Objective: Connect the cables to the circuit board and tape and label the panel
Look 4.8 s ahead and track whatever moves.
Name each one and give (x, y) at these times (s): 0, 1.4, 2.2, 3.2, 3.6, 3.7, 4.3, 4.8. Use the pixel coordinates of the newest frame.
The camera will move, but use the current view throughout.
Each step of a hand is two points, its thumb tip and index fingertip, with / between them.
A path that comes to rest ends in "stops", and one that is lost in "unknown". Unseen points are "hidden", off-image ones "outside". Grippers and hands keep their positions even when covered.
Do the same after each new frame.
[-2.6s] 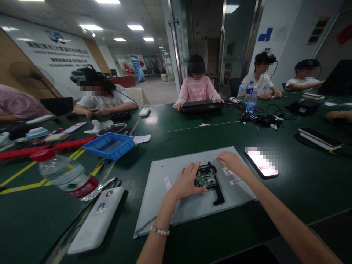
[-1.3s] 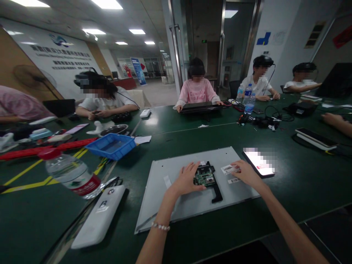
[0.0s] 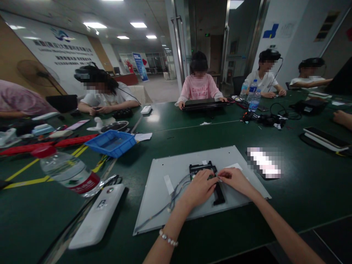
translucent white tape piece: (218, 177) (226, 169) (227, 169) (227, 172) (218, 177) stops
left hand: (215, 185)/(221, 181) (197, 156)/(198, 158) (198, 165)/(199, 167) (210, 180)/(215, 174) (216, 188)/(220, 178) (216, 188)/(220, 180) (216, 187)/(221, 179) (175, 191)/(176, 178)
right hand: (221, 178)/(217, 177) (230, 175)/(225, 173) (230, 174)/(226, 172) (228, 174)/(226, 173) (221, 178)/(219, 178) (221, 178)/(219, 178) (224, 177)/(220, 174) (226, 175)/(221, 173)

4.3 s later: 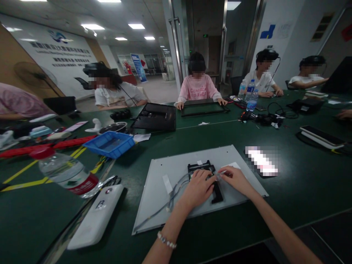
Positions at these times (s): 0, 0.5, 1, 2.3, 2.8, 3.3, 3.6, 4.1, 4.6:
long white tape strip: (167, 183) (167, 183) (167, 182) (169, 187) (173, 191) (171, 185) (162, 184) stops
small white tape piece: (200, 162) (200, 162) (200, 162) (200, 162) (200, 162) (200, 162) (200, 162) (200, 162) (211, 150)
translucent white tape piece: (218, 176) (218, 176) (218, 176) (216, 180) (216, 180) (218, 175) (229, 169) hidden hidden
grey cable bundle: (174, 193) (174, 193) (174, 193) (179, 188) (179, 187) (181, 185) (178, 188) stops
left hand: (213, 186)/(218, 178) (174, 191)/(174, 178) (169, 188)/(171, 187) (174, 196)/(176, 188) (177, 194)/(176, 189) (176, 197)/(181, 193) (170, 194)/(174, 189) stops
right hand: (222, 176)/(218, 173) (224, 174)/(219, 173) (224, 174)/(220, 173) (182, 207)/(178, 203) (222, 177)/(217, 172) (222, 176)/(219, 176) (231, 171)/(230, 171) (209, 167)/(205, 163) (211, 154)/(210, 155)

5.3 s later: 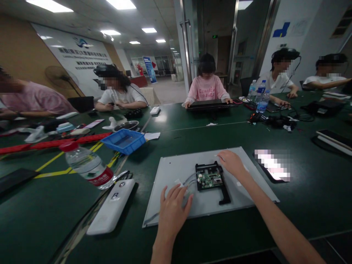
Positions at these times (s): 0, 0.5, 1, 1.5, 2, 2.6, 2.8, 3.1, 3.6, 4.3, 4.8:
long white tape strip: (179, 183) (171, 177) (170, 179) stops
left hand: (190, 196)/(190, 190) (175, 185)/(178, 182) (181, 182)/(181, 172) (210, 180)/(204, 157) stops
right hand: (221, 158)/(218, 158) (230, 158)/(225, 155) (231, 157)/(227, 153) (226, 160)/(222, 157) (224, 160)/(221, 158) (224, 158)/(222, 157) (225, 156)/(222, 156) (222, 155)/(218, 153) (232, 158)/(227, 154) (242, 167)/(240, 167) (242, 170)/(238, 172)

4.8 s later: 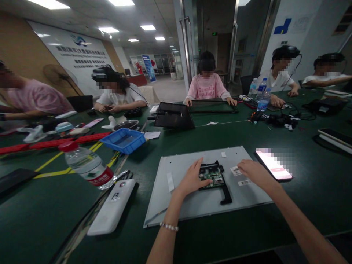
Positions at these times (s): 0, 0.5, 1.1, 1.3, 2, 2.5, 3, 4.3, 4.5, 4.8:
small white tape piece: (223, 154) (223, 154) (223, 154) hidden hidden hidden hidden hidden hidden (213, 162)
left hand: (211, 182)/(204, 158) (210, 181)/(203, 158) (210, 182)/(204, 159) (211, 182)/(204, 158) (210, 190)/(204, 160) stops
right hand: (243, 170)/(240, 172) (243, 167)/(240, 167) (226, 156)/(224, 156) (227, 157)/(224, 157) (220, 159)/(217, 158) (227, 156)/(224, 156) (226, 157)/(223, 157) (213, 163)/(210, 163) (213, 164)/(210, 165) (221, 159)/(217, 158)

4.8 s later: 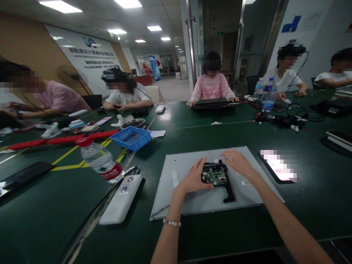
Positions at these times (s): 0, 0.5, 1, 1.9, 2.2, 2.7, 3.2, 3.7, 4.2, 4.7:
long white tape strip: (175, 178) (175, 178) (175, 178) (175, 178) (175, 178) (175, 178) (189, 181) (187, 180) (187, 181) hidden
translucent white tape piece: hidden (245, 166) (245, 169) (230, 175) (230, 176) (233, 179) stops
grey cable bundle: hidden hidden (187, 186) (187, 186) (187, 186) (187, 186) (196, 178) stops
left hand: (212, 188)/(207, 158) (214, 177)/(210, 156) (219, 177)/(226, 166) (226, 185)/(231, 180) (225, 183)/(231, 177) (178, 189)/(179, 181) (195, 193)/(199, 192) (188, 186)/(189, 180) (190, 189)/(188, 181) (193, 188)/(191, 179)
right hand: (225, 158)/(221, 157) (247, 170)/(242, 166) (247, 170)/(246, 170) (232, 175)/(230, 174) (233, 175)/(230, 175) (236, 172)/(232, 171) (207, 187)/(197, 180) (197, 193)/(195, 193) (194, 214)/(192, 196) (201, 224)/(197, 200)

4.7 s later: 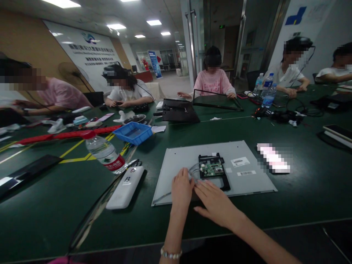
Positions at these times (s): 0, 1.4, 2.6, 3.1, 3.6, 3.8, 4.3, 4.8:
long white tape strip: hidden (187, 168) hidden (179, 164) stops
small white tape piece: (214, 154) (214, 154) (228, 151) (227, 150) (226, 150) (226, 150) (227, 150) hidden
translucent white tape piece: (228, 170) (240, 163) hidden hidden hidden hidden hidden hidden
left hand: (190, 179)/(189, 171) (186, 178)/(188, 172) (187, 167)/(188, 159) (209, 168)/(206, 148) (205, 179)/(203, 152) stops
right hand: (196, 209)/(193, 189) (244, 163)/(242, 161) (233, 153)/(228, 152) (236, 153)/(232, 150) (230, 153)/(226, 152) (231, 151)/(227, 150) (230, 154)/(227, 152) (222, 152)/(219, 150)

